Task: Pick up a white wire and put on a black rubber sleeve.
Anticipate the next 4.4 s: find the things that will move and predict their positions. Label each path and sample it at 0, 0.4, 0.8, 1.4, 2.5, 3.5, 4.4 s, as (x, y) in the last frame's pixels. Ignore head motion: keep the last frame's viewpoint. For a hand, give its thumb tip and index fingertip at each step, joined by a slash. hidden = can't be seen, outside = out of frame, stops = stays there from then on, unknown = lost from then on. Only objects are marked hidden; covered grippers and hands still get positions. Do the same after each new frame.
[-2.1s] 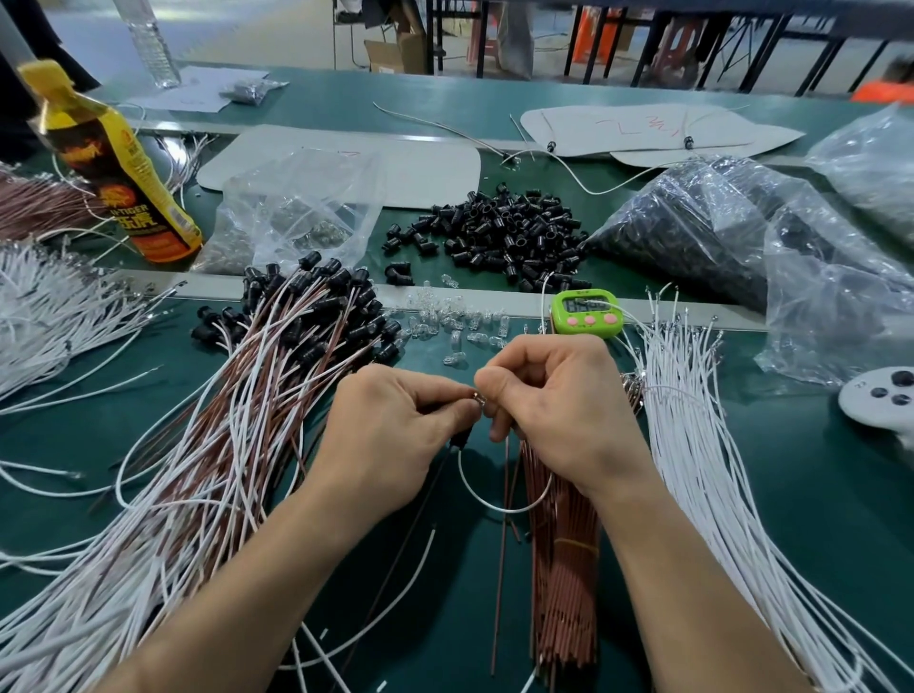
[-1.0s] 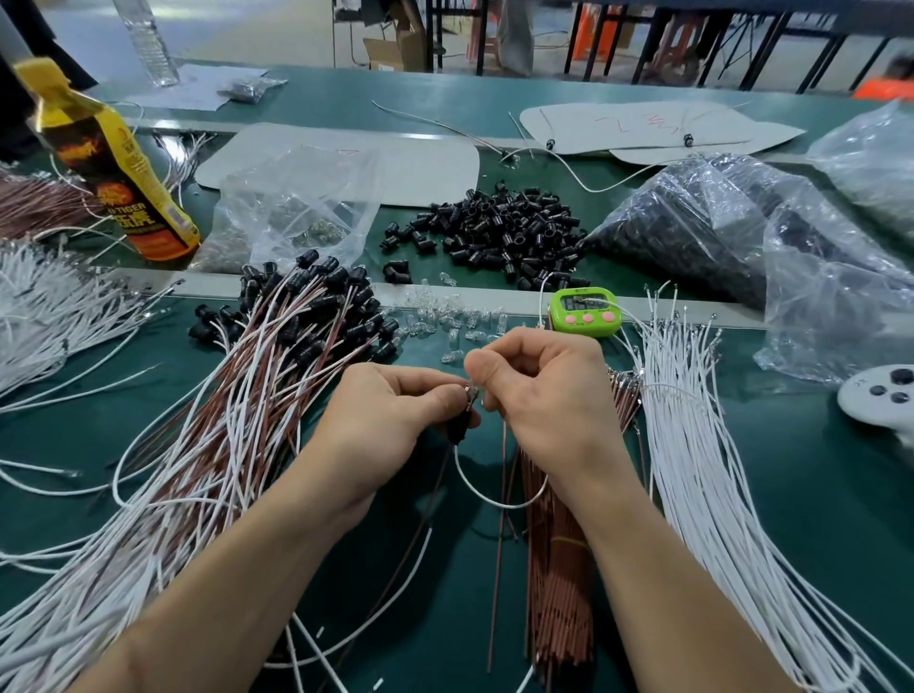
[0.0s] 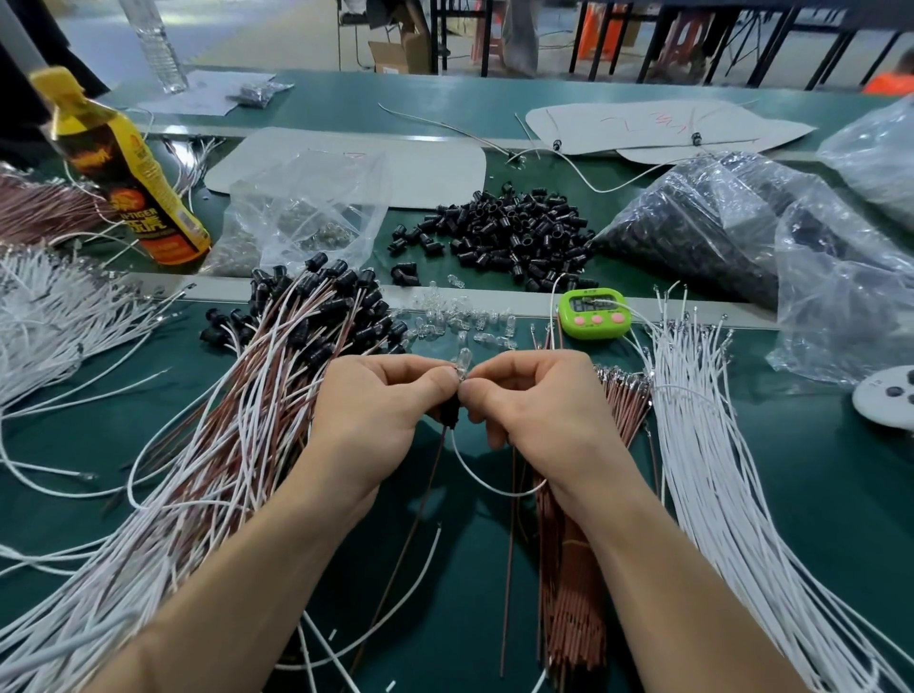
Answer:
black rubber sleeve with white and copper wires: (448, 413) (452, 410) (456, 412) (453, 420) (457, 412) (458, 434) (449, 443)
left hand: (456, 374)/(464, 371) (453, 371)/(464, 370) (458, 376)/(466, 376) (462, 381)/(468, 369) (460, 371)/(471, 379) (471, 401)/(484, 419) (468, 409)/(481, 424)
right hand: (458, 388)/(458, 390) (457, 388)/(462, 394) (463, 390)/(466, 393) (465, 397)/(460, 400) (468, 392)/(466, 392) (481, 415)/(472, 394) (475, 426)/(466, 401)

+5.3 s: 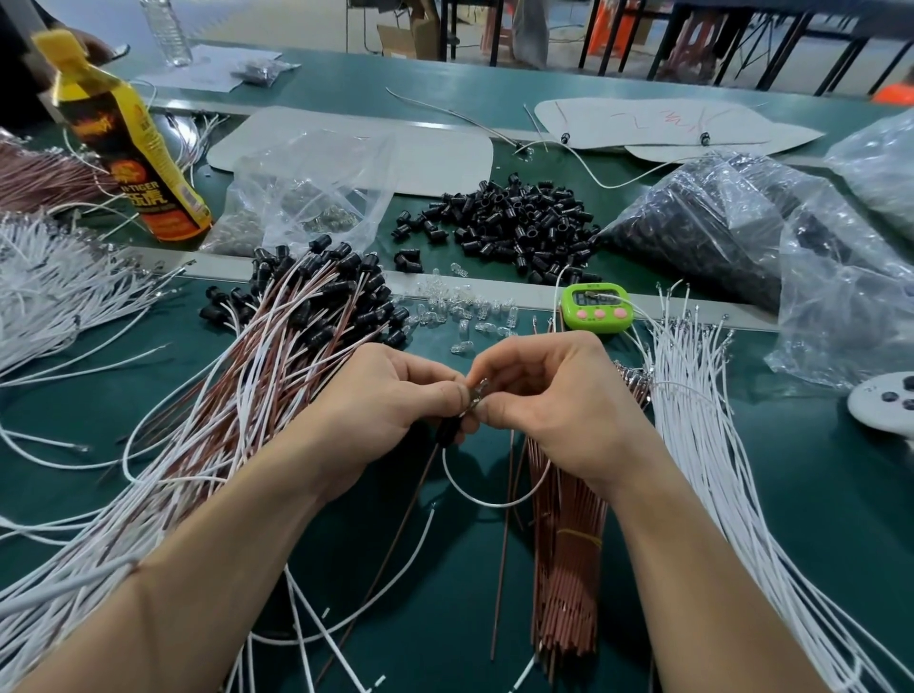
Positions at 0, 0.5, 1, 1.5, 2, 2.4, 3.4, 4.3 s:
black rubber sleeve with white and copper wires: (447, 430) (442, 399) (447, 396) (443, 418) (440, 433) (448, 419) (452, 415) (446, 422)
left hand: (465, 401)/(478, 410) (457, 361)/(470, 371) (454, 360)/(472, 367) (450, 387)/(465, 403) (456, 400)/(471, 412) (463, 389)/(471, 400) (469, 381)/(483, 384) (465, 391)/(473, 401)
right hand: (474, 408)/(463, 386) (459, 380)/(466, 391) (460, 372)/(463, 377) (460, 401)/(467, 386) (464, 419)/(458, 397) (468, 397)/(467, 382) (473, 397)/(478, 375) (480, 393)/(470, 377)

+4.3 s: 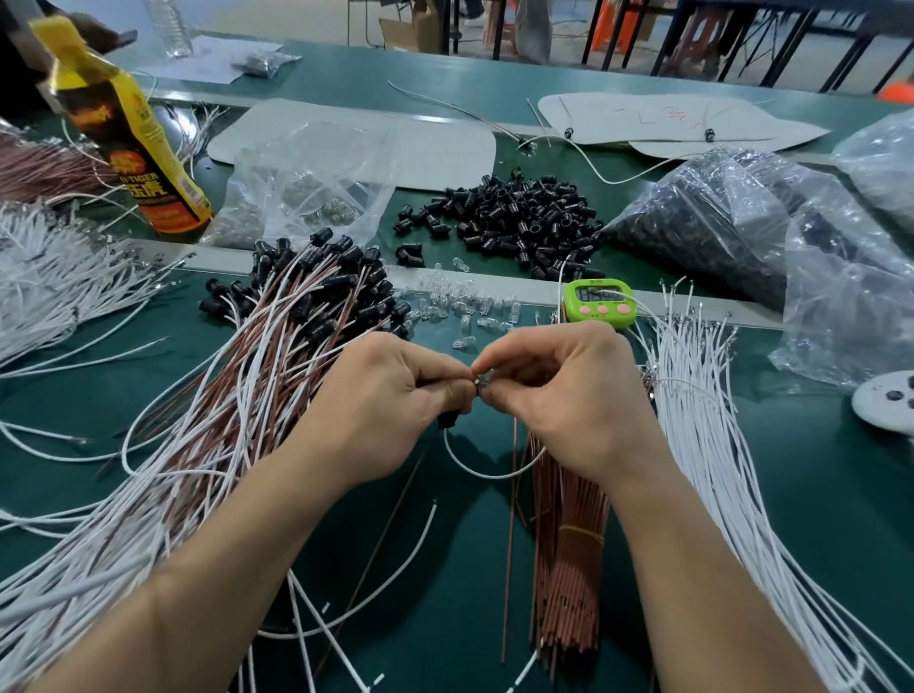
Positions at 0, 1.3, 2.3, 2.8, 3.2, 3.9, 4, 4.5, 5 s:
black rubber sleeve with white and copper wires: (447, 417) (482, 365) (487, 370) (483, 369) (481, 363) (484, 361) (480, 360) stops
left hand: (467, 386)/(475, 396) (479, 378)/(499, 372) (483, 378)/(504, 384) (479, 375)/(500, 374) (461, 363)/(482, 349) (481, 373)/(478, 364) (476, 368)/(477, 359) stops
right hand: (482, 388)/(472, 372) (514, 332)/(492, 342) (515, 335)/(494, 351) (513, 347)/(492, 355) (513, 348)/(491, 350) (500, 350)/(471, 344) (488, 354)/(448, 342) (491, 350)/(451, 339) (490, 353)/(454, 338)

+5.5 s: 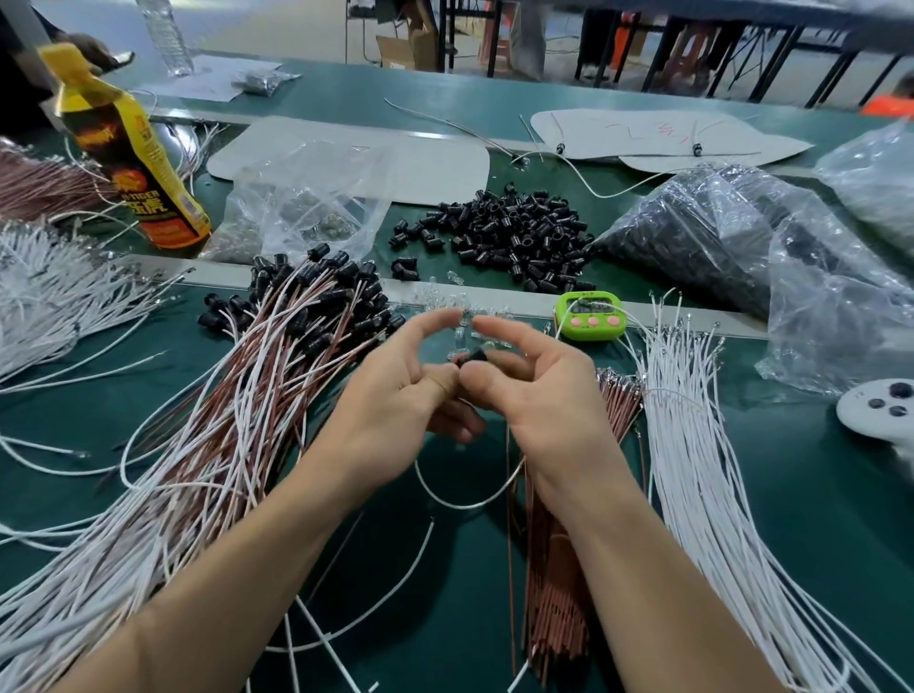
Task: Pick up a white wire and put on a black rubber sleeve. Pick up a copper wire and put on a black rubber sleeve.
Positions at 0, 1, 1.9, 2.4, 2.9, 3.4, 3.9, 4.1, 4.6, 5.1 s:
black rubber sleeve with white and copper wires: (470, 359) (479, 343) (463, 362) (472, 369) (462, 344) (371, 223) (107, 170) (184, 216) (292, 276) hidden
left hand: (453, 367)/(464, 314) (464, 372)/(479, 349) (459, 376)/(482, 354) (467, 379)/(492, 369) (460, 355)/(483, 351) (387, 245)/(388, 195) (199, 155)/(202, 166) (232, 178)/(250, 206) (296, 302)/(298, 255) (523, 379)/(499, 410)
right hand: (462, 366)/(470, 326) (467, 354)/(484, 325) (485, 342)/(474, 350) (487, 359)/(477, 370) (472, 346)/(463, 339) (370, 386)/(354, 327) (28, 428)/(56, 515) (149, 475)/(82, 513) (435, 386)/(486, 414) (566, 402)/(566, 414)

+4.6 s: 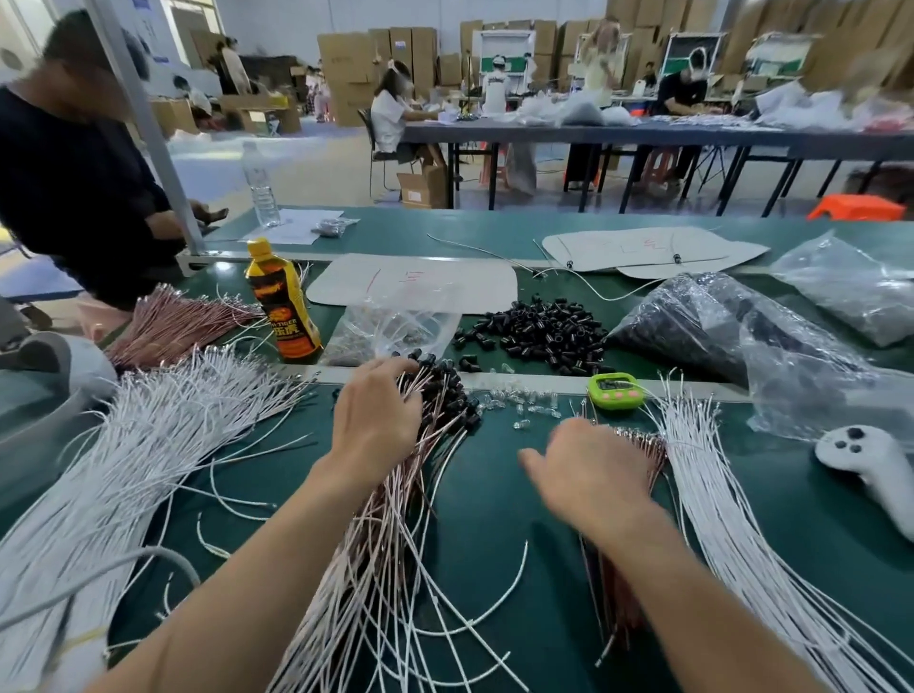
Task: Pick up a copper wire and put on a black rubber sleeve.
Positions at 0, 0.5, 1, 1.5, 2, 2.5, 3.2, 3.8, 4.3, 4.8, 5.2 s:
copper-brown wire: hidden hidden (639, 371) (630, 390) (595, 384) (597, 380) (601, 381) (630, 384) (647, 404) (648, 409) (641, 410)
left hand: (415, 391)/(415, 360) (576, 438)/(561, 462) (570, 441)/(586, 417) (586, 406)/(574, 440) (589, 375)/(609, 367) (615, 352)/(619, 357) (570, 360)/(575, 358) (540, 450)/(545, 427) (553, 460)/(554, 435) (554, 453)/(552, 433) (549, 440)/(549, 428)
right hand: (518, 445)/(555, 463) (608, 454)/(609, 464) (614, 397)/(609, 396) (584, 399)/(589, 404) (572, 415)/(574, 421) (572, 412)/(573, 419) (568, 415)/(573, 422) (572, 418)/(580, 414) (568, 406)/(580, 404) (573, 410)/(586, 409) (561, 425)/(573, 421)

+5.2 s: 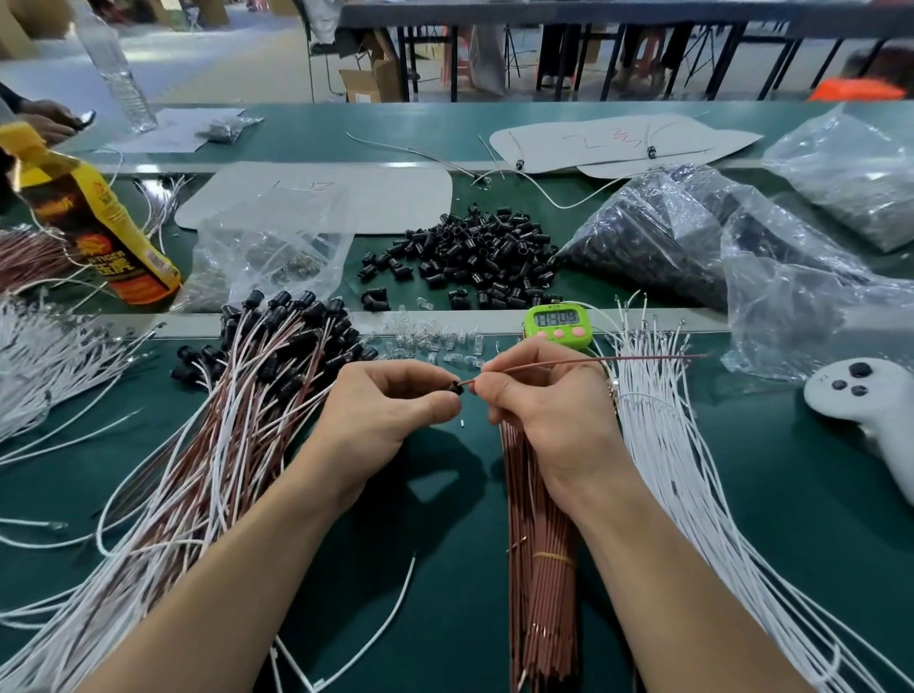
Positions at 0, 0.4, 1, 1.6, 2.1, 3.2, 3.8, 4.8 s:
copper-brown wire: (578, 360) (585, 360) (564, 338) (567, 337) (560, 344) (503, 363) (481, 360) (442, 396)
black rubber sleeve: (453, 389) (446, 381) (437, 384) (450, 385) (461, 379) (440, 386) (507, 352) (456, 398)
left hand: (457, 405)/(457, 389) (451, 397)/(450, 377) (458, 402)/(447, 365) (473, 398)/(457, 369) (462, 377)/(460, 374) (472, 402)/(453, 356) (423, 381)/(427, 349) (439, 395)/(465, 369)
right hand: (471, 384)/(483, 381) (476, 374)/(486, 381) (472, 363)/(485, 385) (476, 360)/(485, 378) (483, 349)/(467, 371) (445, 377)/(443, 383) (515, 344)/(503, 337) (439, 413)/(443, 383)

